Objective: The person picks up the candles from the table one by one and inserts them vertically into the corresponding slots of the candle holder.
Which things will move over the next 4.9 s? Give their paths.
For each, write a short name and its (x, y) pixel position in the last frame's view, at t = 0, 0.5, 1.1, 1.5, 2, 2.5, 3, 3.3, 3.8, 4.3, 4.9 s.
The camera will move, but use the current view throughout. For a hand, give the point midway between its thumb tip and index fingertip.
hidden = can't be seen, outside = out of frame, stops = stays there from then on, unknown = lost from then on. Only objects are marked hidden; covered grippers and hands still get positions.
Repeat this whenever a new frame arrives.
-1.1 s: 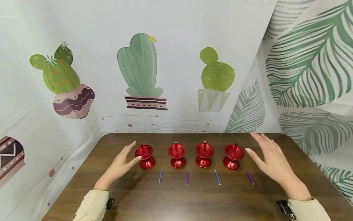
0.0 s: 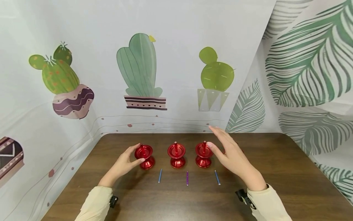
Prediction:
thin blue candle: (160, 176) (160, 176) (160, 176) (160, 176) hidden hidden hidden hidden (151, 171) (152, 175) (149, 167)
right hand: (209, 137) (188, 140) (157, 151) (152, 164) (157, 172) (160, 180) (157, 179) (157, 176) (157, 172) (156, 173) (153, 168)

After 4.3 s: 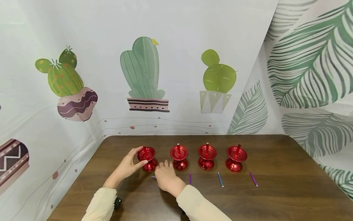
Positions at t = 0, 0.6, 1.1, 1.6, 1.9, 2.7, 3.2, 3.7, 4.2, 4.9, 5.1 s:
thin blue candle: (154, 177) (152, 169) (149, 157) (146, 147) (145, 141) (143, 139) (142, 142) stops
right hand: (159, 175) (156, 170) (155, 160) (149, 150) (146, 144) (143, 143) (144, 145) (144, 146) (143, 145) (147, 145) (148, 146)

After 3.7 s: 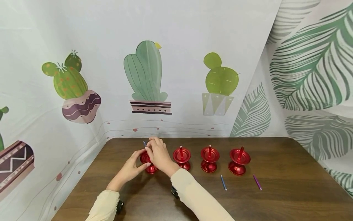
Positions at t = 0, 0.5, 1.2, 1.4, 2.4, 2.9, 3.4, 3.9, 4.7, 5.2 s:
left hand: (148, 158) (149, 158) (146, 157) (145, 156) (150, 148) (160, 145) (169, 146) (175, 150) (180, 154) (180, 155)
right hand: (146, 148) (146, 147) (150, 147) (151, 148) (164, 144) (175, 142) (188, 144) (190, 152) (190, 162) (190, 166)

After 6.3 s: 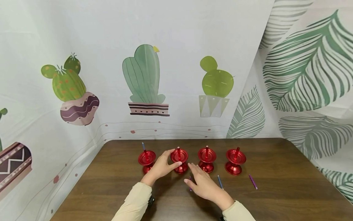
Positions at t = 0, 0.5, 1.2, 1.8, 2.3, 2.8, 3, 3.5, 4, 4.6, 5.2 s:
thin purple candle: (191, 190) (191, 190) (190, 184) (188, 187) (184, 170) (180, 148) (179, 143) (178, 139) (178, 141) stops
right hand: (187, 173) (188, 182) (189, 187) (191, 188) (188, 174) (182, 153) (181, 147) (178, 142) (178, 143) (178, 144) (191, 146)

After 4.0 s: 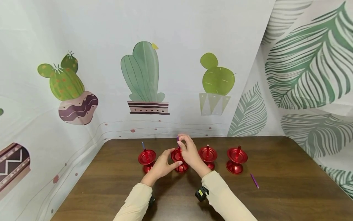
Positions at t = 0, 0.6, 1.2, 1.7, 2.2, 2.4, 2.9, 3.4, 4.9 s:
thin blue candle: (222, 182) (222, 182) (222, 182) (222, 182) (222, 182) (222, 182) (222, 182) (222, 182) (215, 187)
right hand: (179, 142) (179, 143) (191, 145) (212, 150) (221, 158) (221, 160) (221, 162) (218, 166) (219, 189)

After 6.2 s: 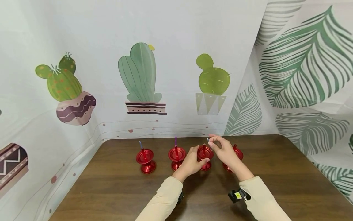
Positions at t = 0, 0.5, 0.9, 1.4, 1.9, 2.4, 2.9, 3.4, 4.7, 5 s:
left hand: (204, 153) (205, 153) (205, 153) (204, 153) (204, 151) (208, 153) (223, 152) (231, 152) (234, 154) (234, 155)
right hand: (209, 144) (205, 137) (205, 138) (204, 140) (206, 141) (217, 140) (238, 144) (251, 151) (249, 179) (250, 179)

